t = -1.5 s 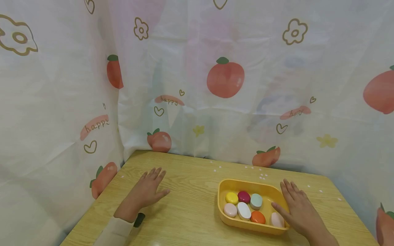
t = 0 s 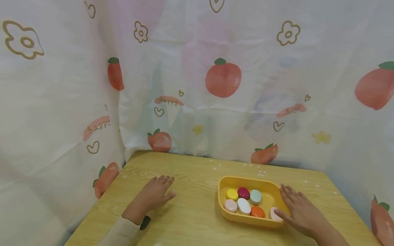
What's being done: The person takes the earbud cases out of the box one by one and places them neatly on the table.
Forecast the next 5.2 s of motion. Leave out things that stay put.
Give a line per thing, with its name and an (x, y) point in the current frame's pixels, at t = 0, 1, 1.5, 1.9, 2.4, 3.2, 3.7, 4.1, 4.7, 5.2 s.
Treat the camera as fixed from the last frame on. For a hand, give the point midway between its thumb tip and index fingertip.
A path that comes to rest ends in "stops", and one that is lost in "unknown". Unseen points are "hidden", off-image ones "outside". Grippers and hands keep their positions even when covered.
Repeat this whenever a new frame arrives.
yellow round earbud case: (232, 195) (232, 195) (232, 195) (232, 195) (232, 195) (232, 195) (232, 195) (232, 195) (235, 197) (238, 200)
left hand: (182, 186) (200, 189) (216, 186) (222, 183) (231, 182) (240, 186) (240, 189) (243, 192) (243, 197) (243, 198)

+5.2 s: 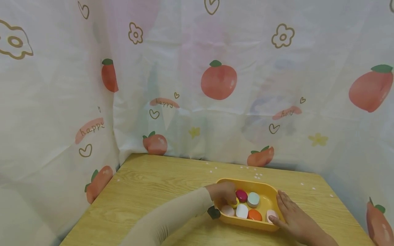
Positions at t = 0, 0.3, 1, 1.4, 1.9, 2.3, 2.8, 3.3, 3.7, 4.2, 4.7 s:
yellow round earbud case: (235, 203) (235, 202) (235, 198) (236, 196) (235, 188) (231, 185) (223, 183) (213, 182) (206, 184) (198, 187) (195, 189)
left hand: (239, 201) (239, 200) (242, 195) (244, 192) (243, 186) (239, 182) (232, 181) (221, 180) (214, 181) (207, 184) (203, 186)

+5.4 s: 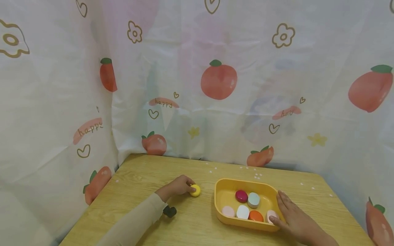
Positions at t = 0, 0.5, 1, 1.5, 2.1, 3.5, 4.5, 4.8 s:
left hand: (203, 187) (201, 188) (200, 186) (202, 180) (223, 177) (248, 190) (252, 198) (250, 203)

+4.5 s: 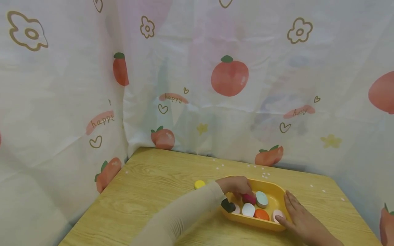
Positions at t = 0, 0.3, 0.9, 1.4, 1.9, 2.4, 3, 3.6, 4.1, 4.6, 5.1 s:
magenta round earbud case: (249, 198) (251, 202) (253, 202) (252, 197) (251, 194) (248, 189) (242, 185) (230, 182) (221, 180) (211, 178) (199, 177)
left hand: (259, 197) (257, 202) (259, 199) (261, 194) (259, 193) (254, 188) (249, 184) (237, 181) (228, 179) (219, 177) (207, 176)

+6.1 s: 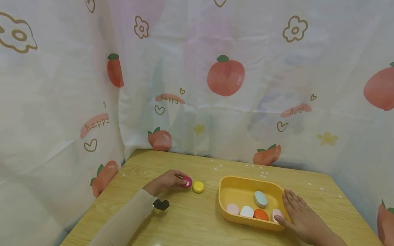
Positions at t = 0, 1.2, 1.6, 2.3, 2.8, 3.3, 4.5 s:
left hand: (195, 180) (195, 183) (194, 183) (194, 183) (194, 183) (194, 180) (221, 167)

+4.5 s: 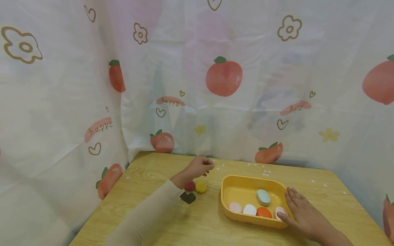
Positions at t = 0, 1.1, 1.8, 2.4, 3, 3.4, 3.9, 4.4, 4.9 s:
pale pink earbud case: (235, 207) (235, 207) (235, 207) (235, 207) (236, 208) (236, 209) (238, 206) (241, 199) (238, 193)
left hand: (222, 166) (244, 181) (251, 193) (252, 202) (249, 208) (250, 208) (252, 200) (252, 195) (248, 189)

